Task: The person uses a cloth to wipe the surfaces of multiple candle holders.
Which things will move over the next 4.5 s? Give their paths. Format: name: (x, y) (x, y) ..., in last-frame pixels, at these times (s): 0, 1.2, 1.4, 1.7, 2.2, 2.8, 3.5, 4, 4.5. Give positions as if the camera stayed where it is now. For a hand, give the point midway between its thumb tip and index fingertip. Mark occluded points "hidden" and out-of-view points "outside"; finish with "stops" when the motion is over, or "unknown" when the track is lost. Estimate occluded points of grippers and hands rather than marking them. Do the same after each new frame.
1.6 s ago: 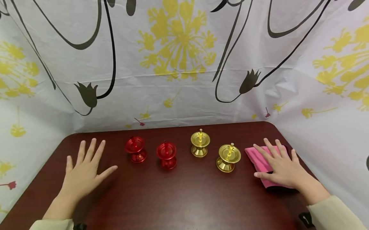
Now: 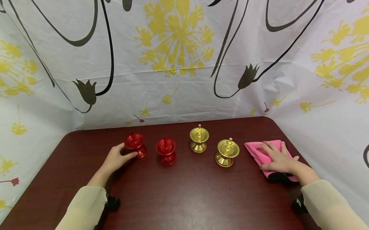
red metal candle holder: (136, 146) (137, 148) (139, 150) (137, 152) (137, 157) (141, 156) (154, 156) (167, 157) (175, 160)
pink cloth with black edge: (271, 160) (274, 163) (274, 163) (273, 164) (276, 160) (278, 153) (261, 149) (245, 151) (227, 156)
left hand: (139, 149) (141, 150) (141, 151) (139, 152) (140, 158) (144, 158) (158, 157) (170, 158) (177, 162)
right hand: (261, 158) (265, 156) (265, 156) (265, 156) (270, 151) (270, 144) (255, 141) (238, 140) (220, 149)

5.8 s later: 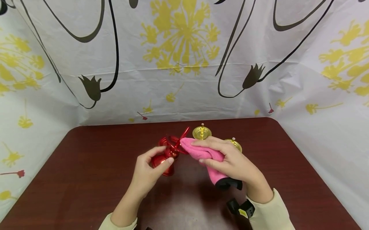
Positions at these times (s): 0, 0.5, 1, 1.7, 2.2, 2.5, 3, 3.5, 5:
red metal candle holder: (172, 153) (172, 154) (175, 160) (172, 157) (172, 154) (172, 155) (176, 159) stops
pink cloth with black edge: (212, 160) (214, 154) (216, 171) (216, 156) (213, 156) (211, 161) (215, 168) (218, 166) (217, 154)
left hand: (174, 154) (174, 154) (178, 162) (176, 158) (174, 156) (174, 156) (179, 161) stops
right hand: (200, 154) (205, 145) (202, 165) (207, 146) (205, 144) (200, 149) (201, 161) (206, 159) (211, 141)

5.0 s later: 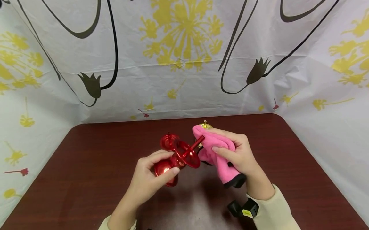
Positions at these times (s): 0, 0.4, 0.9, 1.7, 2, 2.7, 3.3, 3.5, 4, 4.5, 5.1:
red metal candle holder: (179, 161) (183, 168) (182, 165) (179, 160) (179, 159) (176, 158) (177, 159) (179, 160) stops
pink cloth with black edge: (220, 154) (220, 163) (211, 161) (221, 169) (225, 173) (215, 171) (219, 169) (222, 169) (223, 167) (218, 159) (224, 171)
left hand: (181, 161) (184, 169) (183, 166) (182, 162) (182, 162) (180, 159) (181, 160) (183, 161) stops
right hand: (213, 140) (209, 153) (200, 154) (205, 162) (210, 167) (200, 159) (206, 162) (208, 163) (211, 162) (212, 158) (211, 164)

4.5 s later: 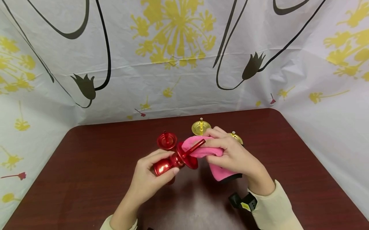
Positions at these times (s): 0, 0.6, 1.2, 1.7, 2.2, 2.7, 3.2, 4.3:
red metal candle holder: (178, 160) (176, 159) (173, 158) (173, 154) (175, 152) (171, 146) (166, 143) (166, 147)
pink cloth with black edge: (214, 157) (219, 169) (209, 167) (202, 160) (202, 153) (201, 153) (201, 156) (211, 151)
left hand: (180, 162) (180, 160) (178, 159) (176, 157) (178, 160) (169, 155) (163, 152) (161, 156)
right hand: (207, 155) (206, 162) (195, 155) (192, 144) (197, 136) (197, 135) (193, 138) (204, 138)

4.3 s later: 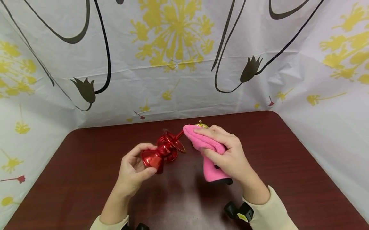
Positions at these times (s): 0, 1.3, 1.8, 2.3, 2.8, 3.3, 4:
red metal candle holder: (165, 149) (166, 149) (168, 148) (166, 147) (165, 145) (164, 144) (160, 142)
pink cloth with black edge: (209, 153) (212, 153) (213, 150) (206, 148) (197, 153) (193, 157) (184, 163)
left hand: (160, 158) (161, 158) (162, 158) (162, 155) (162, 152) (161, 151) (158, 148)
right hand: (202, 140) (204, 140) (207, 133) (202, 136) (192, 142) (189, 148) (180, 156)

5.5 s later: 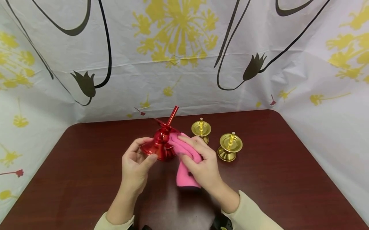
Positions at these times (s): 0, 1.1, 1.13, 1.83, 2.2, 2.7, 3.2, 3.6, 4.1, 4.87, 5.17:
red metal candle holder: (161, 137) (161, 136) (161, 136) (167, 139) (161, 140) (160, 142) (165, 137) (166, 143) (165, 141) (164, 139) (162, 139)
pink cloth with black edge: (186, 159) (186, 159) (186, 159) (186, 164) (186, 165) (184, 163) (186, 159) (186, 159) (188, 164) (186, 172) (182, 172)
left hand: (159, 145) (157, 144) (157, 144) (161, 147) (157, 148) (158, 152) (166, 149) (170, 153) (166, 153) (162, 149) (160, 149)
right hand: (182, 146) (181, 146) (182, 146) (183, 146) (182, 147) (179, 151) (178, 143) (179, 144) (180, 152) (179, 162) (176, 162)

